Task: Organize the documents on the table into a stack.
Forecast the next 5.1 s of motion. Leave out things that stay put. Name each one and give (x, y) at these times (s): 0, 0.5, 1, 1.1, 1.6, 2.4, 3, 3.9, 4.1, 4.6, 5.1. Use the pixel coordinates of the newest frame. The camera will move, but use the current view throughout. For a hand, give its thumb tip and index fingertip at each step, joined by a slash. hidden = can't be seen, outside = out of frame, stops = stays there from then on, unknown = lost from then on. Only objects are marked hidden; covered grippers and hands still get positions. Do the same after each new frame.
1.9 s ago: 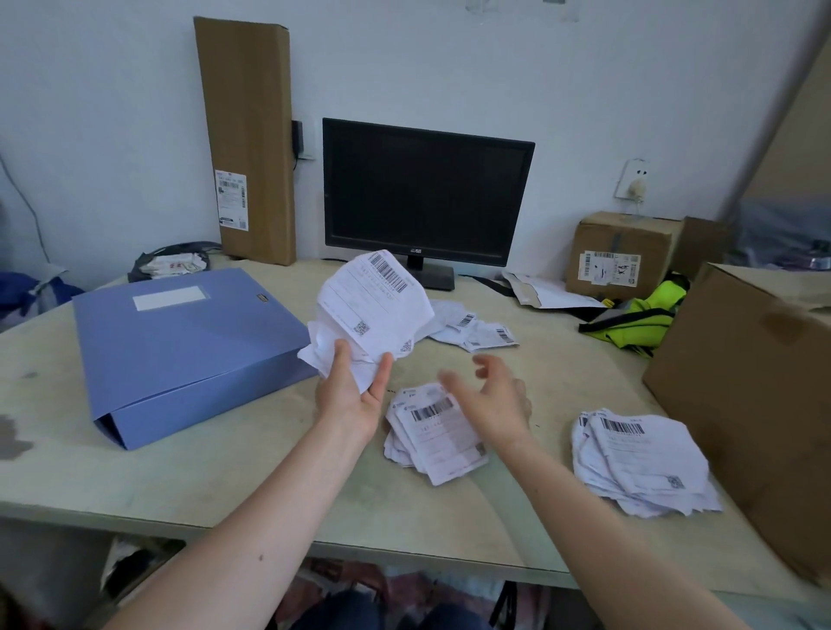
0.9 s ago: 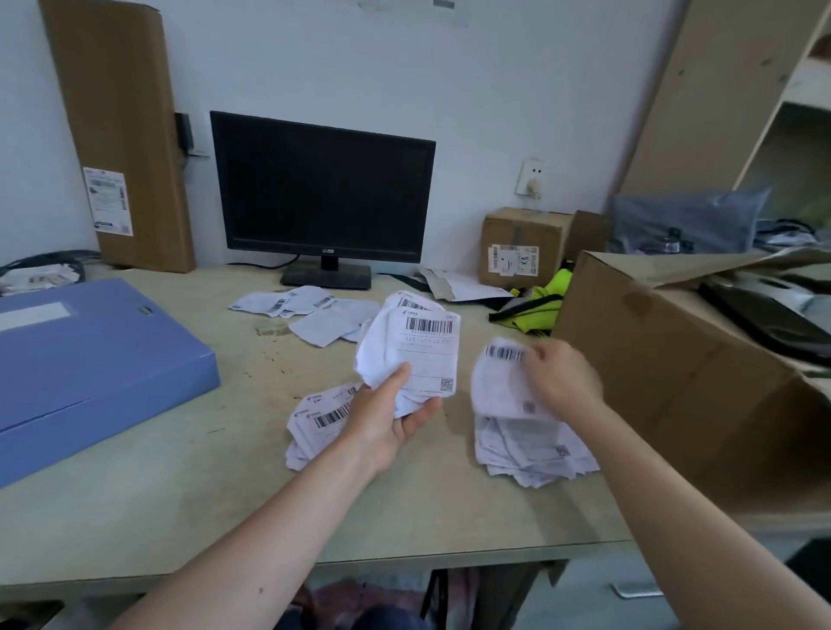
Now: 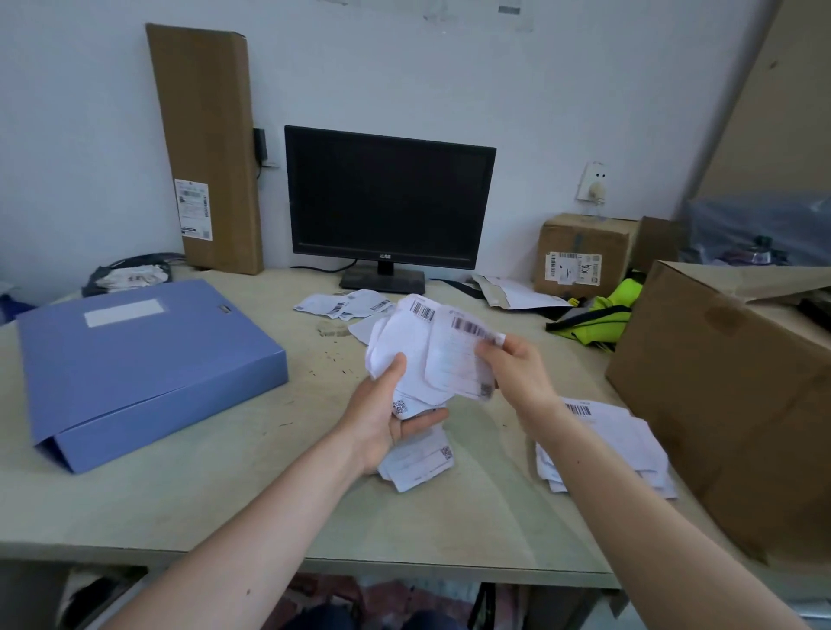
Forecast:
bundle of white shipping labels: (404, 353) (409, 366) (385, 366) (371, 361) (333, 344) (415, 324) (404, 346) (372, 345) (379, 355) (373, 361) (314, 346)
pair of white barcode labels: (461, 353) (444, 341) (456, 317) (453, 324) (402, 415) (405, 437) (405, 437) (405, 437) (405, 437) (405, 437) hidden
few white barcode labels: hidden hidden hidden hidden hidden hidden hidden (455, 339) (427, 327) (444, 309) (415, 404)
left hand: (407, 354)/(424, 361) (404, 372)/(408, 365) (377, 368)/(380, 358) (361, 366)/(361, 356) (328, 350)/(314, 334) (376, 336)/(391, 336) (396, 357)/(419, 357) (376, 363)/(371, 346) (388, 381)/(386, 356) (376, 379)/(372, 357) (322, 362)/(299, 344)
right hand: (483, 346)/(472, 358) (454, 342)/(448, 331) (483, 311)/(484, 304) (479, 316)/(480, 309) (404, 396)/(420, 364) (430, 339)/(430, 323) (420, 340)/(432, 332) (470, 335)/(471, 338) (451, 328)/(443, 327) (463, 325)/(461, 316) (442, 385)/(438, 387)

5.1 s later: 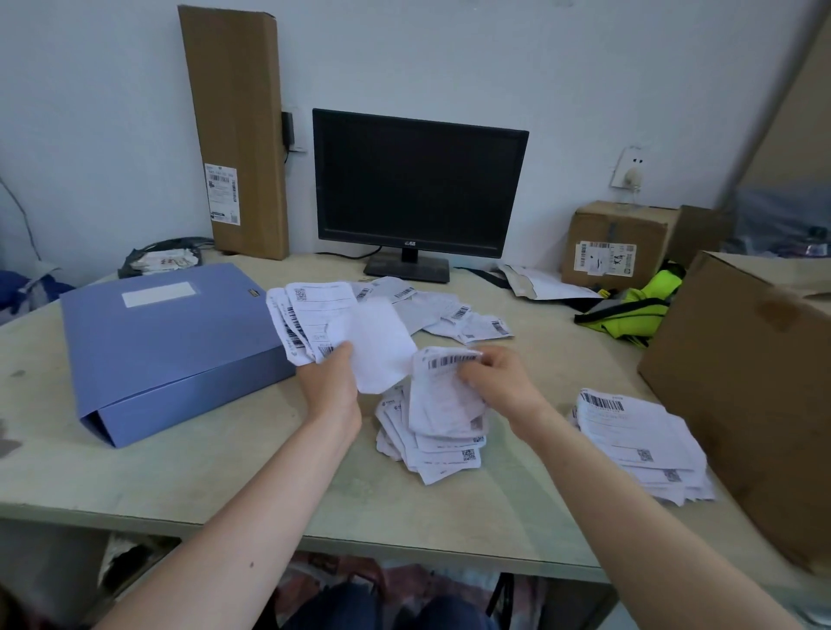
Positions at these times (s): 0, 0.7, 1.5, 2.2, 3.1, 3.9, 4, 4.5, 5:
bundle of white shipping labels: (340, 331) (322, 315) (366, 315) (409, 335) (443, 379) (437, 437) stops
bunch of loose white shipping labels: (439, 313) (439, 313) (439, 313) (439, 313) (439, 313) (414, 303) (414, 305) (401, 318) (409, 332)
few white barcode labels: (447, 392) (433, 412) (441, 436) (441, 436) (441, 436) hidden hidden hidden hidden
left hand: (350, 348)/(327, 329) (335, 325)/(306, 308) (377, 326)/(381, 316) (425, 340)/(429, 338) (435, 349)/(427, 378) (403, 298)/(385, 287) (402, 292)/(382, 283) (391, 282)/(381, 294) (389, 292)/(379, 297)
right hand: (470, 374)/(466, 376) (430, 384)/(440, 365) (483, 312)/(481, 301) (453, 348)/(456, 351) (458, 356)/(471, 329) (435, 311)/(463, 300) (436, 306)/(471, 300) (410, 313)/(422, 285) (425, 314)/(447, 300)

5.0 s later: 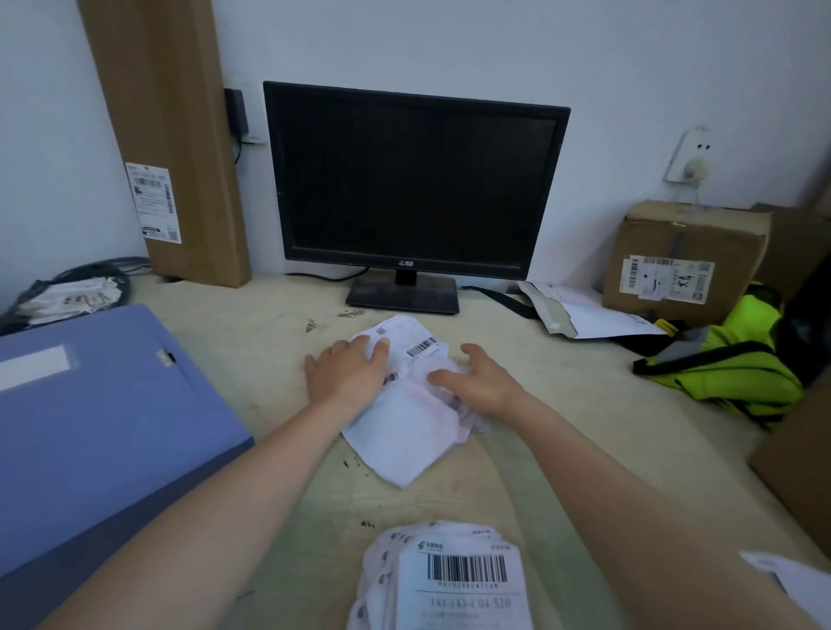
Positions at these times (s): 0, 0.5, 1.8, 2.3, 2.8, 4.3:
bunch of loose white shipping labels: (408, 396) (409, 412) (434, 374) (455, 350) (505, 375) (358, 412)
left hand: (378, 342)/(365, 342) (395, 345)/(377, 322) (415, 351)/(412, 351) (427, 344)/(417, 338) (469, 388)/(464, 368) (337, 430)/(330, 418)
right hand: (429, 377)/(459, 347) (420, 446)/(436, 354) (445, 360)/(471, 334) (456, 380)/(472, 332) (606, 292)/(599, 292) (457, 486)/(452, 487)

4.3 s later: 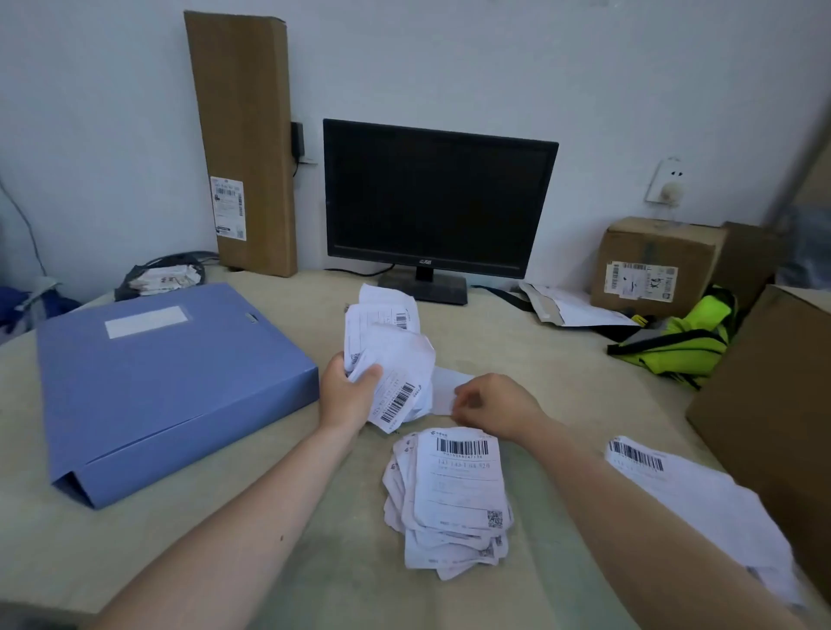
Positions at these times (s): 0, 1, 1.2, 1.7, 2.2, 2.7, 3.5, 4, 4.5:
bunch of loose white shipping labels: (390, 357) (394, 323) (413, 334) (419, 362) (362, 355) (390, 363) (373, 357) (431, 353) (454, 364)
white barcode label: (393, 377) (407, 359) (437, 370) (453, 407) (477, 514) (477, 514) hidden hidden hidden
white barcode label: hidden hidden hidden hidden hidden hidden (505, 377) (629, 452) (755, 577)
left hand: (375, 369)/(369, 361) (379, 339)/(370, 329) (408, 353)/(394, 343) (413, 372)/(433, 372) (353, 365)/(363, 354) (391, 365)/(416, 364) (381, 366)/(397, 353) (424, 363)/(443, 351) (448, 378)/(457, 362)
right hand: (459, 415)/(455, 417) (468, 392)/(479, 399) (439, 394)/(467, 382) (486, 409)/(480, 383) (467, 429)/(477, 354) (426, 438)/(427, 417) (533, 347)/(528, 343) (637, 363)/(620, 365) (616, 435)/(569, 433)

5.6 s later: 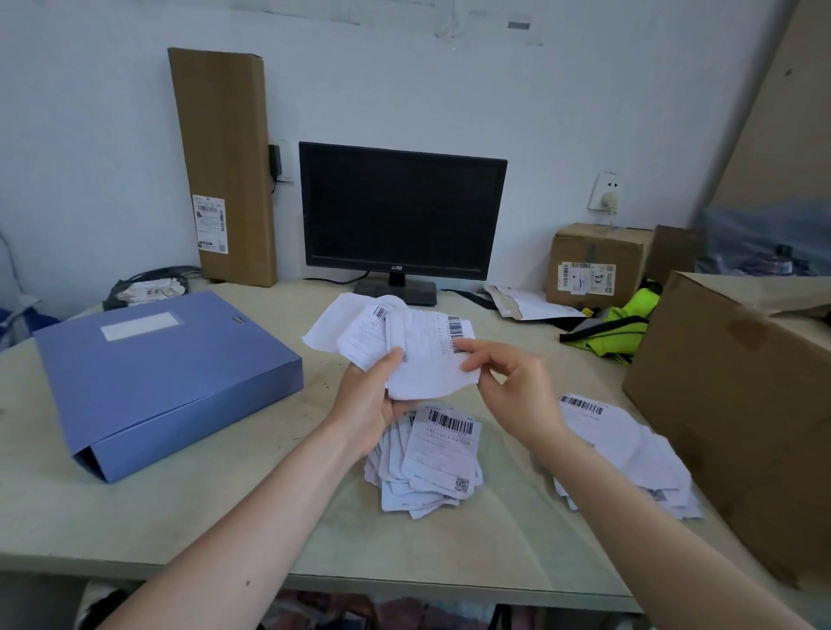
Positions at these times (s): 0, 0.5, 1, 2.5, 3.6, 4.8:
bunch of loose white shipping labels: (393, 343) (403, 345) (386, 339) (435, 373) (420, 343) (421, 359)
white barcode label: (432, 353) (448, 365) (465, 369) (507, 288) (627, 451) (627, 451)
left hand: (399, 348)/(408, 338) (411, 358)/(418, 347) (408, 361)/(415, 353) (425, 384)/(436, 372) (407, 341)/(441, 348) (397, 346)/(411, 340)
right hand: (484, 371)/(464, 368) (467, 348)/(475, 367) (484, 359)/(481, 357) (513, 296)/(516, 287) (430, 348)/(431, 375) (457, 372)/(467, 339)

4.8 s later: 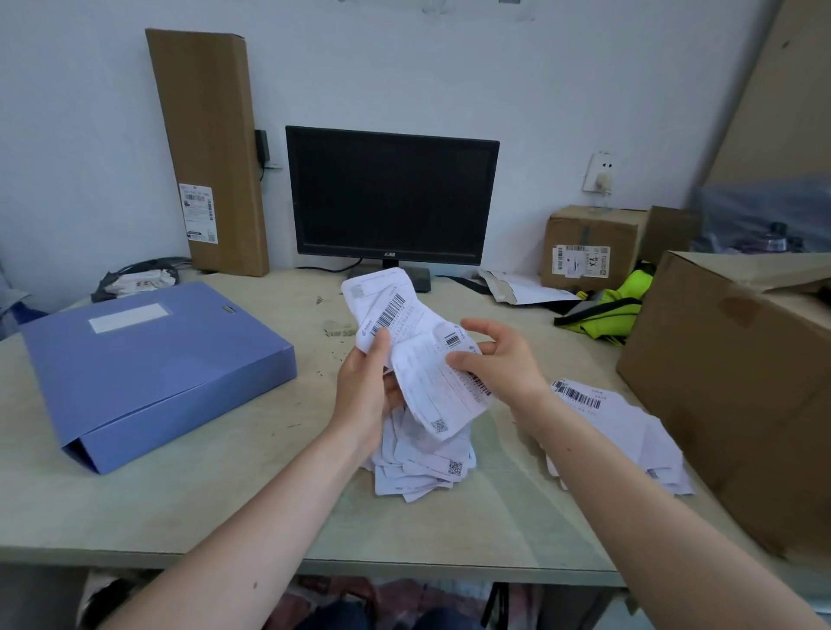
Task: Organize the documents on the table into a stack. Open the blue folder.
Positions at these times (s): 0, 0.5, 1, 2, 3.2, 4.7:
bunch of loose white shipping labels: (413, 344) (414, 342) (421, 341) (445, 359) (418, 433) hidden
blue box folder: (152, 368) (152, 368) (152, 368) (152, 368) (152, 368) (126, 356)
left hand: (387, 331)/(402, 325) (409, 344)/(399, 338) (392, 329)/(400, 331) (404, 306)/(420, 305) (408, 399)/(376, 359) (188, 364)/(187, 353)
right hand: (449, 356)/(459, 323) (443, 330)/(442, 329) (464, 327)/(453, 320) (476, 313)/(457, 312) (429, 395)/(447, 376) (278, 344)/(289, 352)

